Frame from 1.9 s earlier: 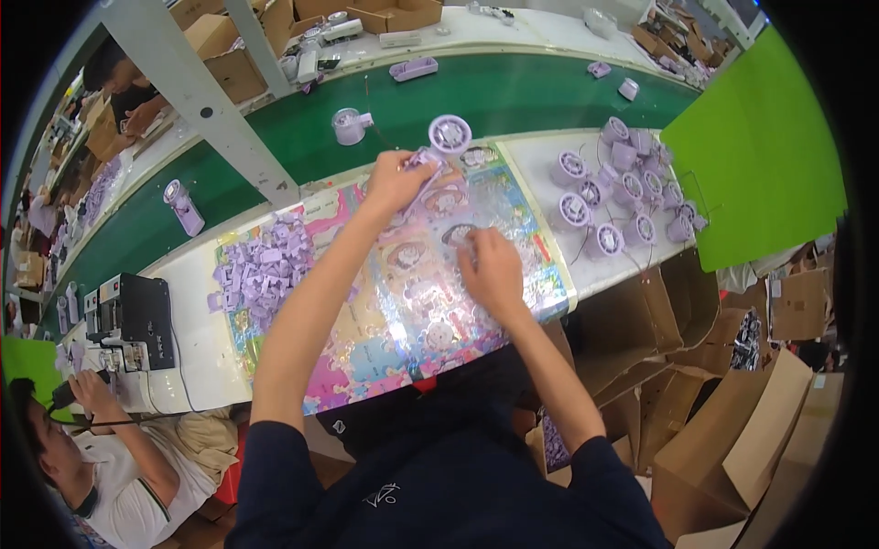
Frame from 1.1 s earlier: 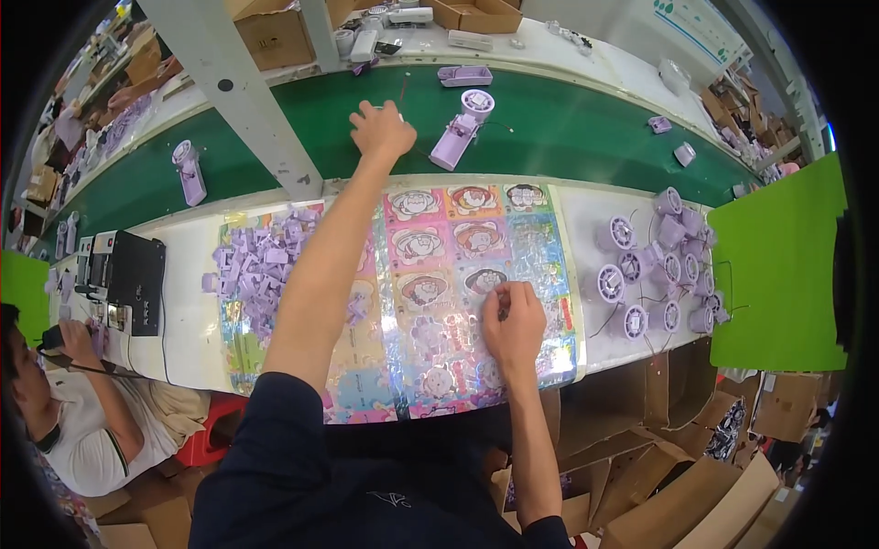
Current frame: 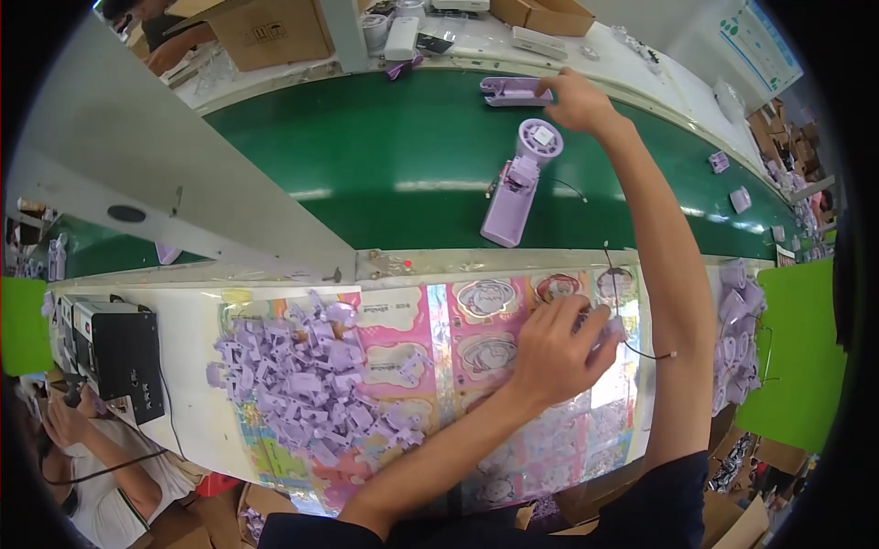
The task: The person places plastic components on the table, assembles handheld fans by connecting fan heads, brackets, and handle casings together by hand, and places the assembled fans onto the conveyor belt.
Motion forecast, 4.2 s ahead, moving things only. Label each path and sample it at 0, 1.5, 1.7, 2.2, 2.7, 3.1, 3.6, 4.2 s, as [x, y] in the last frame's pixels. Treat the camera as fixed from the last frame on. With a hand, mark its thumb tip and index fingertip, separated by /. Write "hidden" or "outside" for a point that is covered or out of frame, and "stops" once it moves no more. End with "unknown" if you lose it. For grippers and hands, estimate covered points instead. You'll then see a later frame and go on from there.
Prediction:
round purple fan head with wires: [607, 331] [581, 334] [573, 337] [553, 333] [578, 350] [578, 334] [602, 347] [669, 317]
purple handle casing: [515, 92] [619, 364] stops
small purple bracket: hidden [666, 315] [642, 295] [595, 309] [594, 303] [593, 287] [618, 294] [684, 274]
left hand: [609, 333]/[603, 311] [572, 277]/[584, 287] [568, 271]/[580, 288] [551, 259]/[566, 292] [584, 286]/[582, 295] [582, 288]/[581, 285] [598, 291]/[597, 288] [590, 338]/[598, 325]
right hand: [547, 102]/[539, 91] [615, 336]/[659, 293] [633, 321]/[649, 272] [602, 326]/[601, 283] [601, 311]/[600, 277] [591, 300]/[592, 273] [628, 300]/[624, 275] [692, 277]/[688, 263]

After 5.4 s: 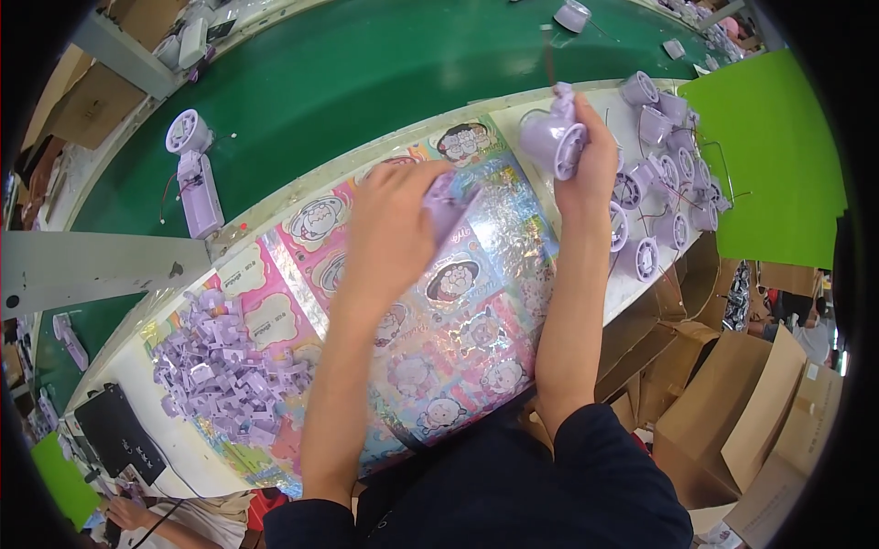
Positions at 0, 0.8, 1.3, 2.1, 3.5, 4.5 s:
round purple fan head with wires: [554, 143] [490, 169] [483, 151] [435, 156] [408, 115] [320, 95]
purple handle casing: [448, 211] [347, 186] [359, 190] [369, 193] [379, 188] [328, 168]
small purple bracket: [563, 100] [456, 144] [440, 158] [382, 178] [392, 144] [296, 128]
left hand: [418, 208]/[440, 167] [351, 209]/[327, 152] [371, 219]/[352, 159] [395, 201]/[381, 160] [389, 168]/[361, 144] [337, 171]/[300, 148]
right hand: [579, 101]/[558, 92] [471, 192]/[483, 137] [490, 178]/[466, 124] [447, 182]/[399, 127] [423, 150]/[436, 82] [361, 239]/[366, 224]

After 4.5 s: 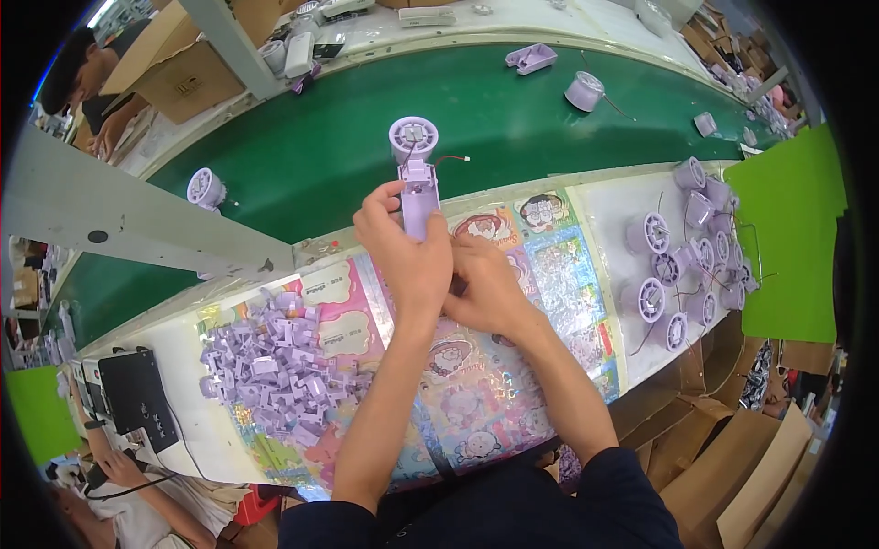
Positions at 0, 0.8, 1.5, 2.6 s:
round purple fan head with wires: [413, 139] [378, 116] stops
purple handle casing: [420, 210] [450, 147] stops
small purple bracket: [416, 173] [395, 137] stops
purple handle casing: [530, 58] [530, 58] [530, 58] [471, 205]
round purple fan head with wires: [585, 92] [585, 92] [585, 92] [527, 89]
left hand: [430, 215]/[400, 187] [463, 218]/[456, 211] [471, 224]/[468, 218] [483, 236]/[461, 182]
right hand: [439, 279]/[445, 267] [478, 214]/[484, 187] [488, 136]/[494, 98] [518, 100]/[538, 77]

